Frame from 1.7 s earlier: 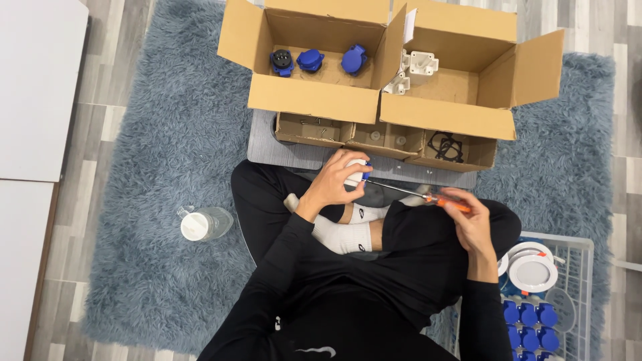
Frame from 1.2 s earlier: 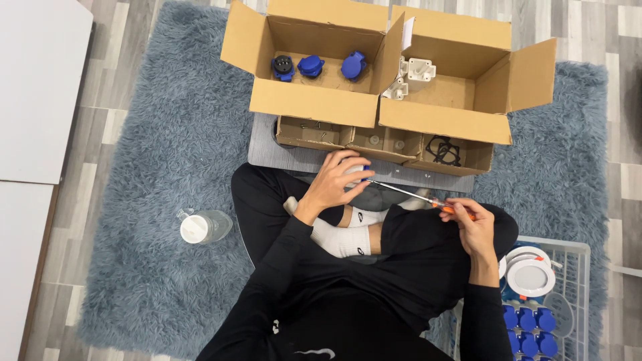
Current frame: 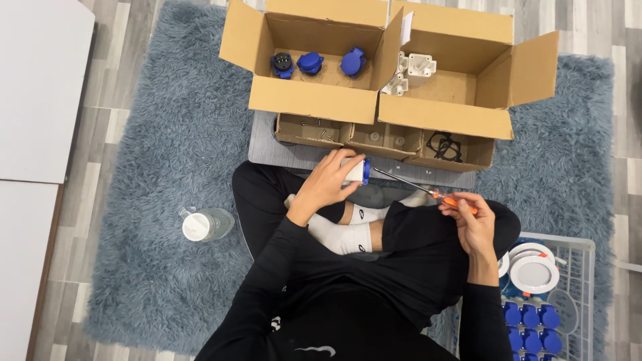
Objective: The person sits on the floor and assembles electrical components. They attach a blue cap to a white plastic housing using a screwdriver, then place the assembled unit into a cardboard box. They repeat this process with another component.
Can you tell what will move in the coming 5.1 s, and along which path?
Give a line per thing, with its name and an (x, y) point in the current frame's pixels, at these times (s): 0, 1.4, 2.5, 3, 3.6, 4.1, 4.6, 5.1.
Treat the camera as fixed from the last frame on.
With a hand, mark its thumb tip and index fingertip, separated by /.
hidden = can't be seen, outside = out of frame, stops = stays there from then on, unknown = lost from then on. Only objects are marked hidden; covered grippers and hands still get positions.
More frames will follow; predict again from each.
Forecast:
orange-handled screwdriver: (433, 194) (431, 199) (428, 200) stops
left hand: (357, 183)/(363, 157) (368, 184)/(370, 177) stops
right hand: (462, 201)/(457, 192) (460, 201)/(453, 195) (449, 204)/(445, 195) (449, 205)/(449, 192) (444, 209)/(443, 202) stops

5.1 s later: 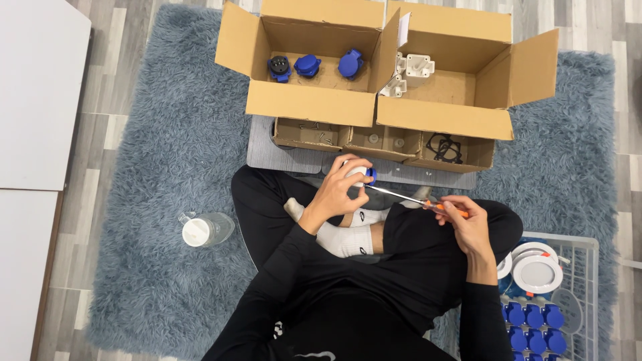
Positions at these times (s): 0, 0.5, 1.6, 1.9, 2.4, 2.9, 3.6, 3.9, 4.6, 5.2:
left hand: (362, 189)/(369, 182) (362, 189)/(368, 182) (362, 188)/(368, 182) (362, 189)/(368, 182) (362, 189)/(369, 182) (367, 186)/(369, 179) (348, 162)/(352, 160) (331, 147)/(331, 146) (364, 186)/(367, 159) (363, 189)/(371, 176)
right hand: (445, 204)/(444, 197) (445, 202)/(443, 196) (444, 204)/(445, 196) (445, 202)/(441, 197) (447, 201)/(442, 197) (455, 206)/(452, 203) (463, 206)/(457, 200) (461, 207)/(456, 200) (460, 204)/(454, 194) (465, 202)/(458, 196)

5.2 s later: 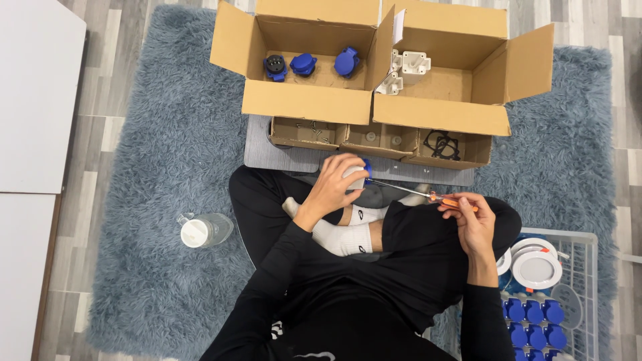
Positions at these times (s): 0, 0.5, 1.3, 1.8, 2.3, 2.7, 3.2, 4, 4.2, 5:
right hand: (465, 199)/(457, 193) (463, 202)/(456, 197) (462, 202)/(456, 197) (463, 197)/(449, 194) (444, 205)/(445, 195) (453, 193)/(442, 192) (450, 194)/(442, 194) (449, 197)/(441, 196) (450, 198)/(443, 197) (460, 201)/(451, 198)

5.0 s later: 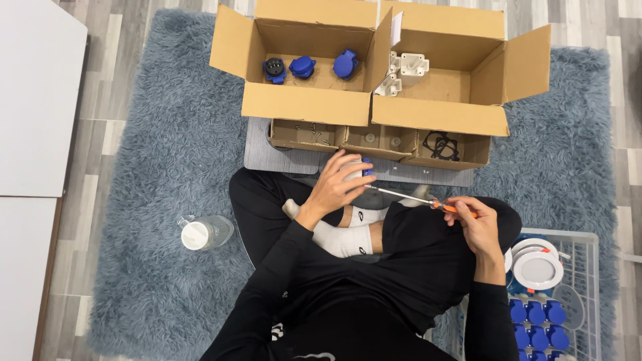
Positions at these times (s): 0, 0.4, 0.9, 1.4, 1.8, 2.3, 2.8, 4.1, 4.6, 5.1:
orange-handled screwdriver: (431, 204) (429, 202) (407, 211) (377, 211) (364, 212) (363, 206) (365, 209) (365, 209) (365, 209) (363, 202)
blue socket cap with black core: (367, 168) (366, 169) (366, 169) (366, 172) (366, 172) (362, 171) (368, 190) (347, 186) (346, 180) (341, 176)
left hand: (369, 185)/(375, 178) (366, 187)/(371, 182) (306, 137)/(299, 132) (363, 193)/(375, 171) (353, 187)/(371, 175) (361, 185)/(373, 169) (372, 207)/(377, 189) (361, 203)/(346, 180) (353, 191)/(341, 170) (341, 187)/(338, 166)
right hand: (459, 202)/(450, 199) (458, 200)/(448, 198) (428, 211)/(422, 206) (376, 221)/(373, 211) (362, 233)/(361, 219) (366, 224)/(366, 212) (391, 199)/(388, 189) (479, 156)/(483, 151) (364, 222)/(373, 209) (363, 214)/(372, 205)

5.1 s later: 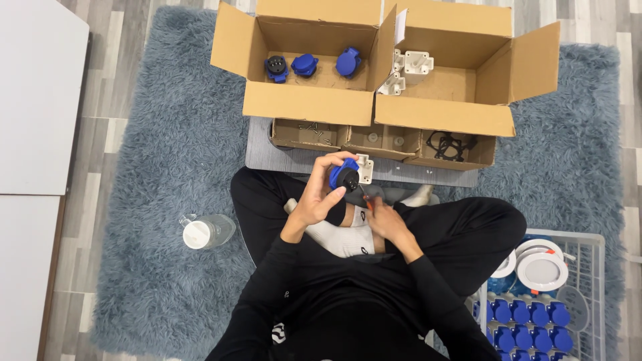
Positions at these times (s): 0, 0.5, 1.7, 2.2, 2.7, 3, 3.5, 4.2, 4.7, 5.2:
orange-handled screwdriver: (367, 202) (380, 210) (407, 212) (395, 219) (395, 222) (394, 222) (392, 223) (393, 220) (391, 219) (387, 223)
blue socket cap with black core: (344, 176) (333, 172) (336, 182) (337, 183) (338, 184) (336, 184) (335, 182) (333, 184) (328, 178) (328, 180)
left hand: (344, 187)/(342, 166) (317, 171)/(331, 151) (351, 174)/(350, 177) (353, 172)/(348, 183) (355, 172)/(348, 186) (354, 173)/(346, 186) (350, 171)/(343, 185) (350, 170)/(343, 184) stops
right hand: (367, 213)/(375, 204) (384, 221)/(386, 213) (411, 223)/(413, 212) (405, 227)/(397, 225) (400, 232)/(395, 224) (399, 231)/(392, 226) (399, 227)/(387, 229) (399, 224)/(387, 226) (394, 226)/(385, 222) (390, 225)/(384, 236)

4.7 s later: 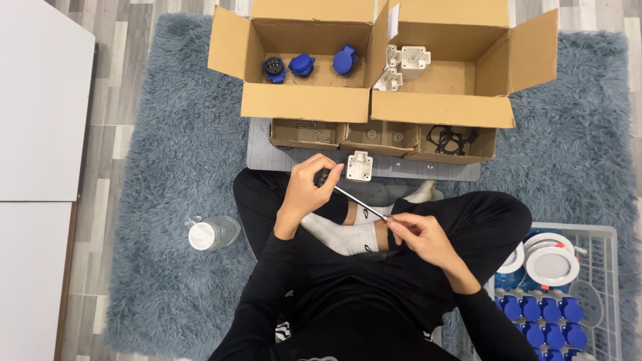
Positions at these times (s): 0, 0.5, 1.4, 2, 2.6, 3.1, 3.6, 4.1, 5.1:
orange-handled screwdriver: (383, 217) (380, 222) (372, 224) (371, 223) (370, 225) (371, 220) (375, 217) (374, 221) (372, 226)
right hand: (394, 224)/(385, 220) (390, 224)/(384, 234) (380, 230)/(371, 228) (380, 229)/(374, 233) (382, 227)/(372, 237) (379, 229)/(373, 226) (382, 230)/(381, 218) (385, 222)/(381, 239) (384, 228)/(374, 239)

